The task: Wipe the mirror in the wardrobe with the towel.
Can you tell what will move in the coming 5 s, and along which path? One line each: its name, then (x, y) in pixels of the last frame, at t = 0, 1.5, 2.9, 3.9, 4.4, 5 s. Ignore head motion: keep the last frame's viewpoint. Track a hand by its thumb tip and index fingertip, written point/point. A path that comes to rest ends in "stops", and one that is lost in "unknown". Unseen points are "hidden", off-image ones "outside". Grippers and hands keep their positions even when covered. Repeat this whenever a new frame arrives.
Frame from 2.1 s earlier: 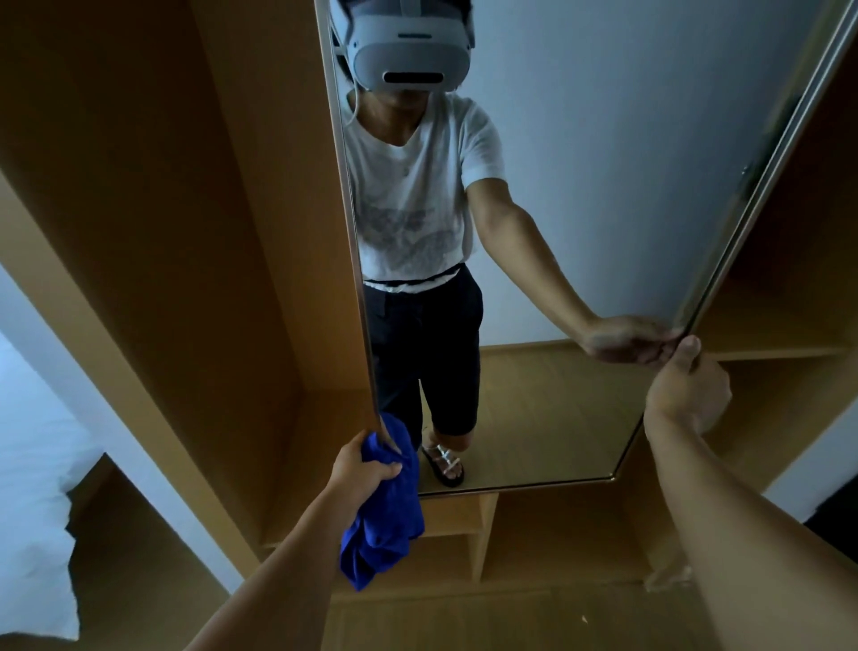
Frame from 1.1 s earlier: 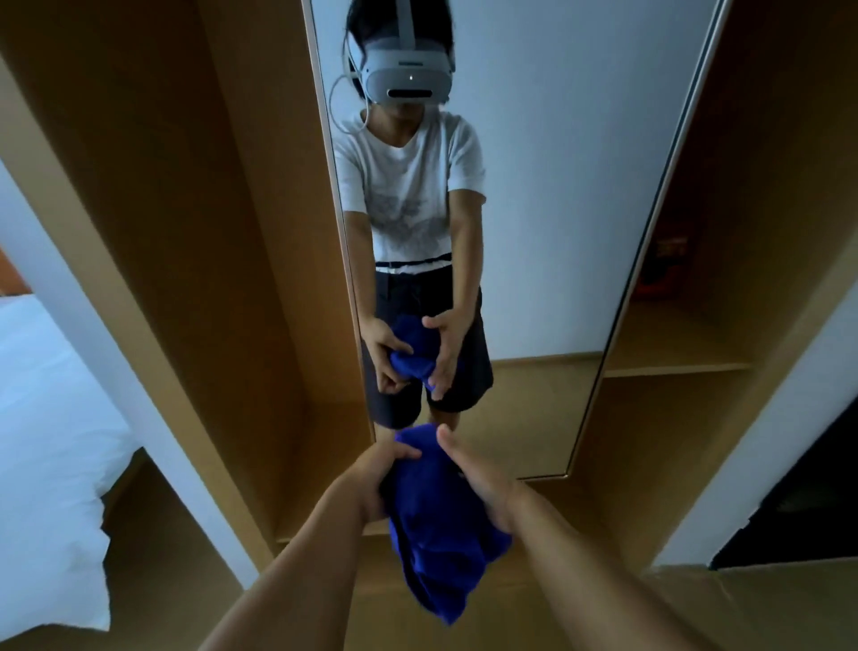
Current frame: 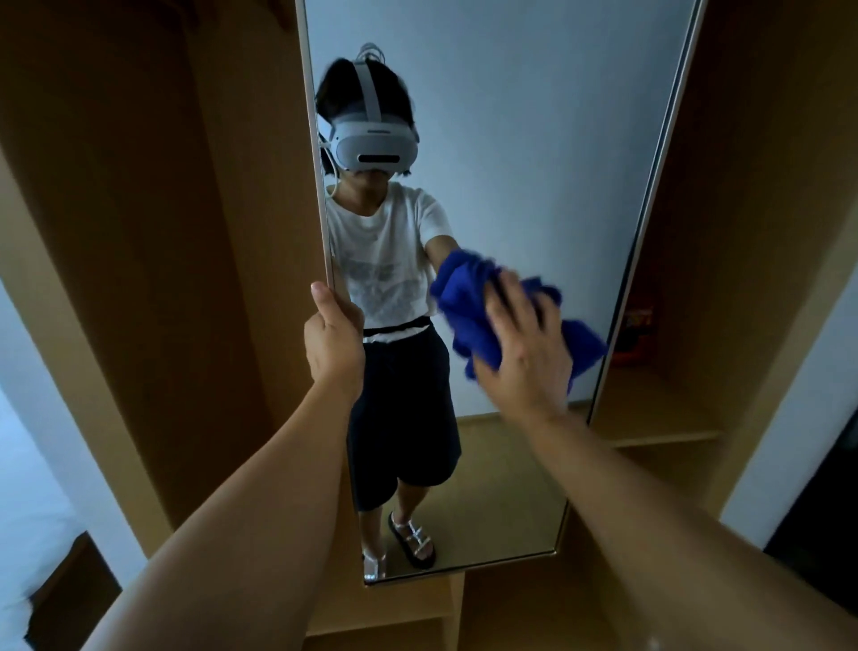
blue towel: (516, 326) outside outside outside (440, 214) (417, 312)
tall framed mirror: (483, 255) (501, 250) (481, 231) (475, 233) (482, 219) (489, 220)
left hand: (314, 282)/(349, 308) (322, 263)/(345, 286) (296, 140)/(341, 170) (298, 146)/(330, 164) (303, 141)/(340, 180) (326, 280)/(370, 293)
right hand: (476, 350)/(490, 281) (367, 29)/outside outside outside (415, 245)/(383, 204) (389, 342)/(367, 297)

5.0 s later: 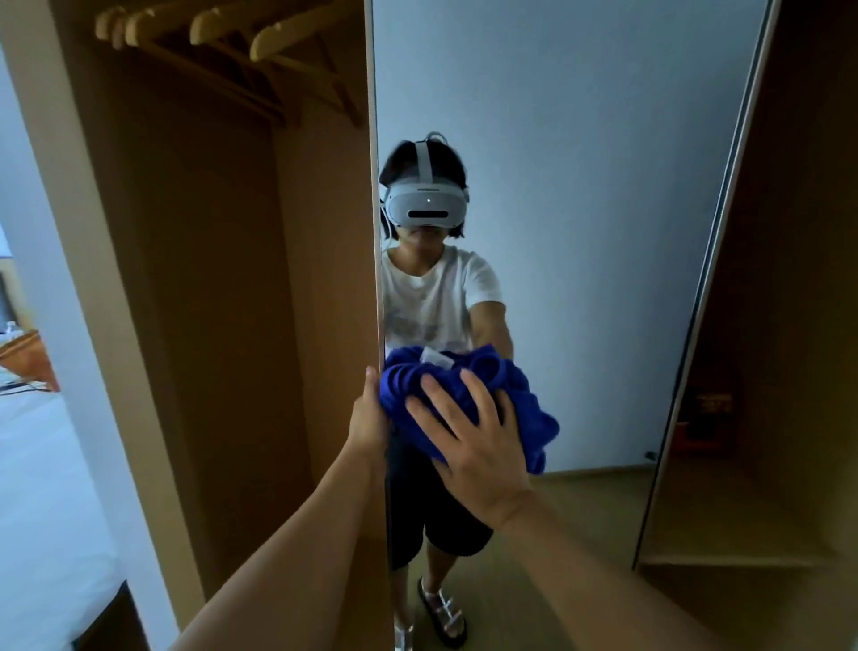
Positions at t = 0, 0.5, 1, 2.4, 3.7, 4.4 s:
blue towel: (464, 407) (511, 313) (487, 455) outside (524, 611) outside
tall framed mirror: (543, 309) (534, 300) (529, 320) (519, 490) (514, 483) (508, 521)
left hand: (374, 367)/(417, 379) (372, 369)/(406, 387) (367, 453)/(401, 458) (381, 585)/(409, 583) (377, 597)/(398, 616) (381, 606)/(402, 628)
right hand: (433, 435)/(413, 390) (485, 346)/(464, 287) (461, 482)/(441, 457) outside (496, 628)/(499, 587) outside/(584, 626)

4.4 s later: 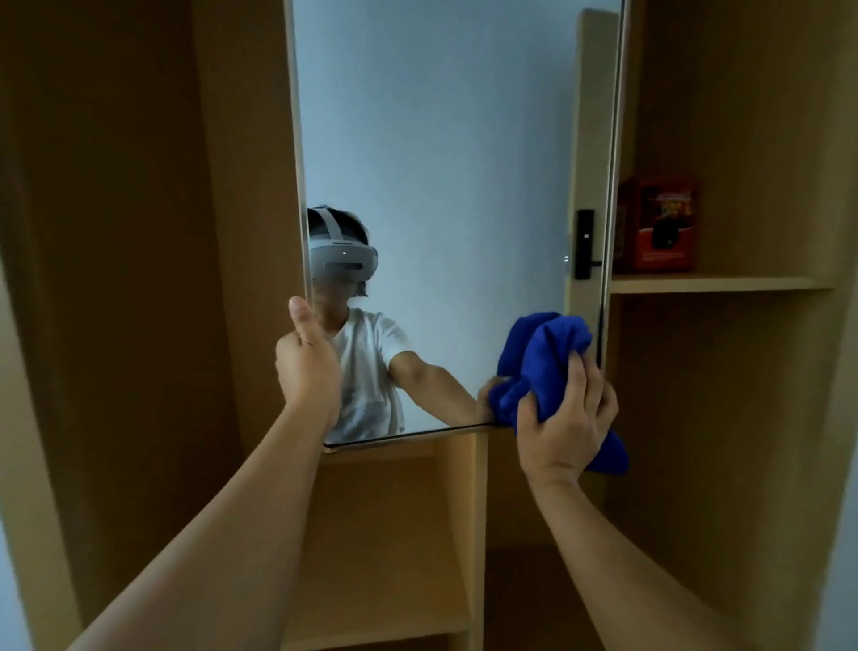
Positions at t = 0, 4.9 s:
blue towel: (560, 383) (549, 471)
tall framed mirror: (459, 94) (473, 151)
left hand: (292, 292)/(325, 348) (288, 299)/(311, 337)
right hand: (530, 387)/(569, 351) (570, 430)/(552, 419)

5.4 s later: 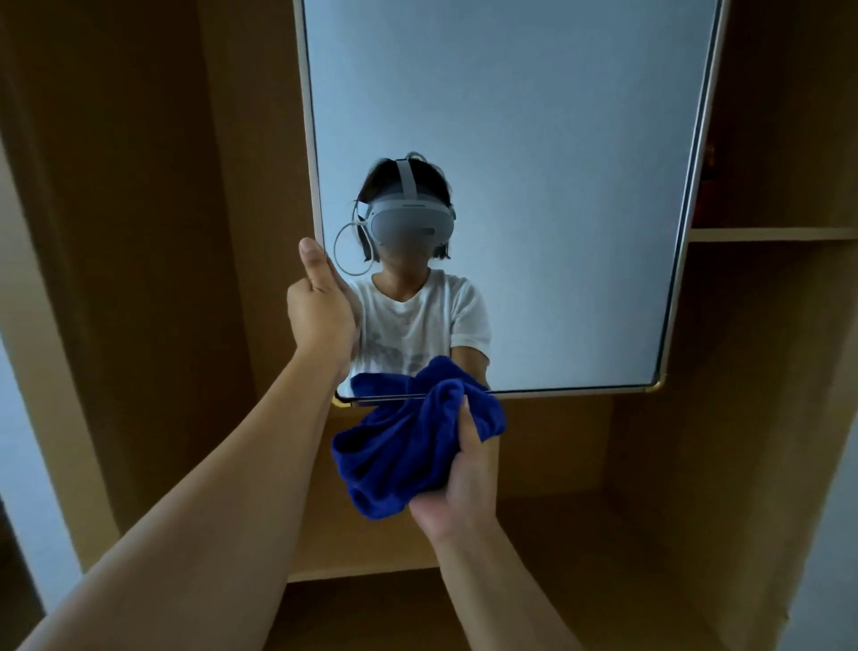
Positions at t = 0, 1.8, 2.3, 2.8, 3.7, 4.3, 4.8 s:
blue towel: (409, 443) (420, 447) (547, 419) (680, 390) (678, 320) (459, 300) (396, 404)
tall framed mirror: (507, 74) (515, 82) (510, 54) (503, 45) (497, 15) (510, 25) (509, 43)
right hand: (452, 396)/(428, 386) (446, 390)/(445, 401) unknown

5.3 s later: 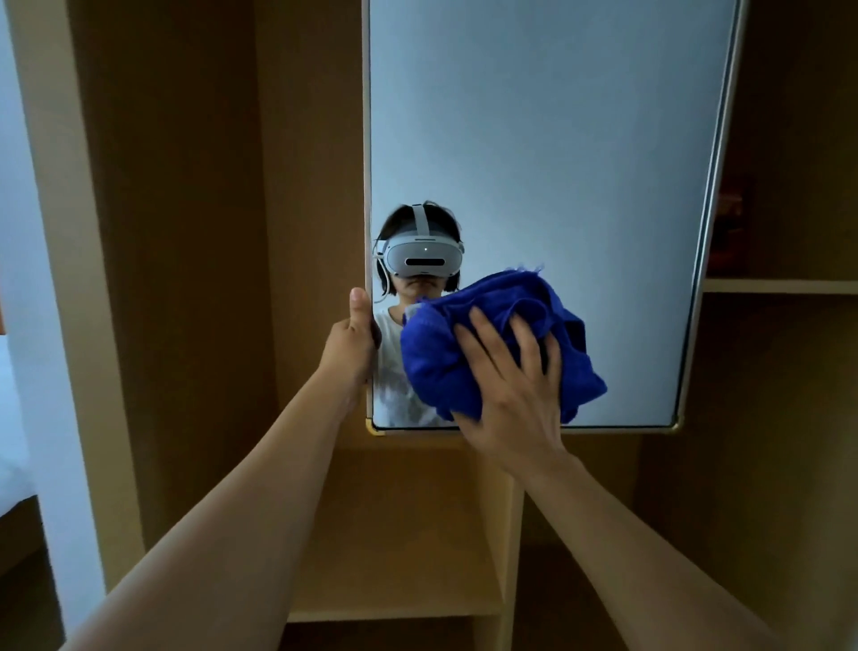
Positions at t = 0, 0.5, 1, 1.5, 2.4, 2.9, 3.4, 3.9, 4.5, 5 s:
blue towel: (499, 352) (537, 338) (529, 341) (523, 346) (553, 68) outside outside outside outside outside
tall framed mirror: (547, 94) (533, 74) (527, 68) (521, 86) outside outside outside outside outside outside
left hand: (353, 285)/(380, 332) (359, 283)/(383, 325) (361, 283)/(379, 322) (361, 284)/(367, 315) (345, 47)/(369, 86) outside outside outside outside outside
right hand: (449, 393)/(465, 319) (484, 377)/(511, 307) (478, 381)/(506, 313) (478, 388)/(497, 320) (502, 112)/(522, 49) outside outside outside outside outside

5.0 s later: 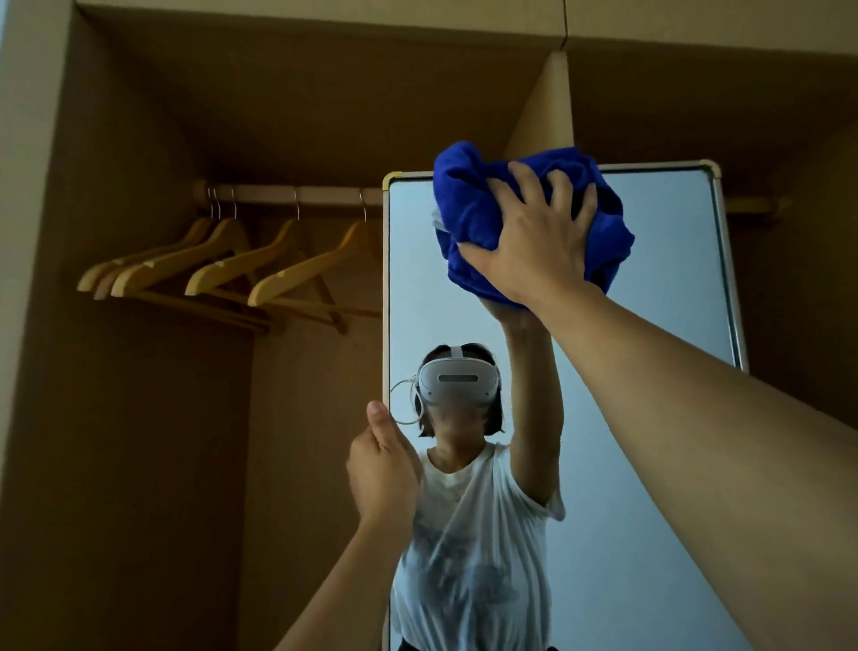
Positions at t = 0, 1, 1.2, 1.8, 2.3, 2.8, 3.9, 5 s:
blue towel: (531, 221) (667, 253) (566, 288) (444, 359) (461, 502) (576, 347) (694, 437) (481, 549)
tall framed mirror: (574, 550) (566, 548) (569, 553) (575, 563) (572, 559) (571, 560) (552, 515) (572, 539)
left hand: (369, 401)/(403, 441) (362, 402)/(396, 440) (362, 401)/(395, 440) (373, 429)/(394, 444) (359, 442)/(389, 457) (363, 454)/(393, 489) (360, 462)/(385, 481) (416, 553)/(423, 528)
right hand: (460, 238)/(489, 179) (582, 246)/(650, 201) (487, 300)/(540, 237) (384, 409)/(406, 329) (401, 566)/(412, 472) (509, 390)/(530, 314) (610, 433)/(668, 386) (420, 619)/(437, 516)

